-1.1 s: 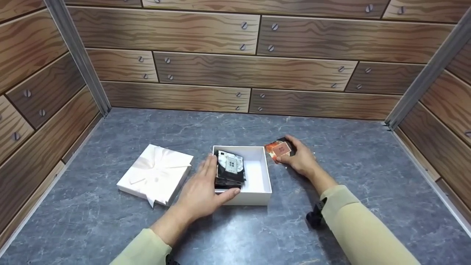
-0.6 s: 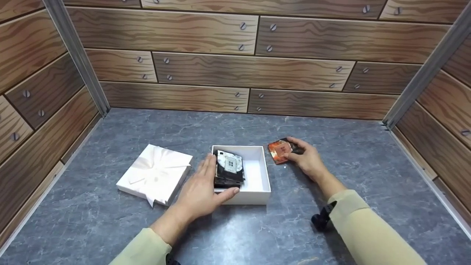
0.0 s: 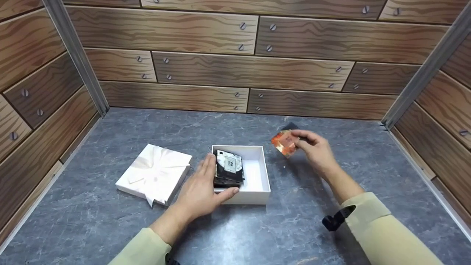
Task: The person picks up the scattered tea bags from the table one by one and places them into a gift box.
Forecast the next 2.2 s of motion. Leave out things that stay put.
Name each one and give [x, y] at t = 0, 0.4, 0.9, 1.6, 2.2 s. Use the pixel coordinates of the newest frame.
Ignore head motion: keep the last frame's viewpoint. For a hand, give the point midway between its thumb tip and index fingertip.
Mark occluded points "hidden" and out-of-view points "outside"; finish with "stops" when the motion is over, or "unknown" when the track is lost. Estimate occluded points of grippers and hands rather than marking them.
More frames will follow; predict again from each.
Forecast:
orange and black tea bag: [286, 141] [264, 140] [243, 152] [228, 165] [228, 165]
right hand: [297, 140] [278, 136] [253, 149] [237, 162] [236, 161]

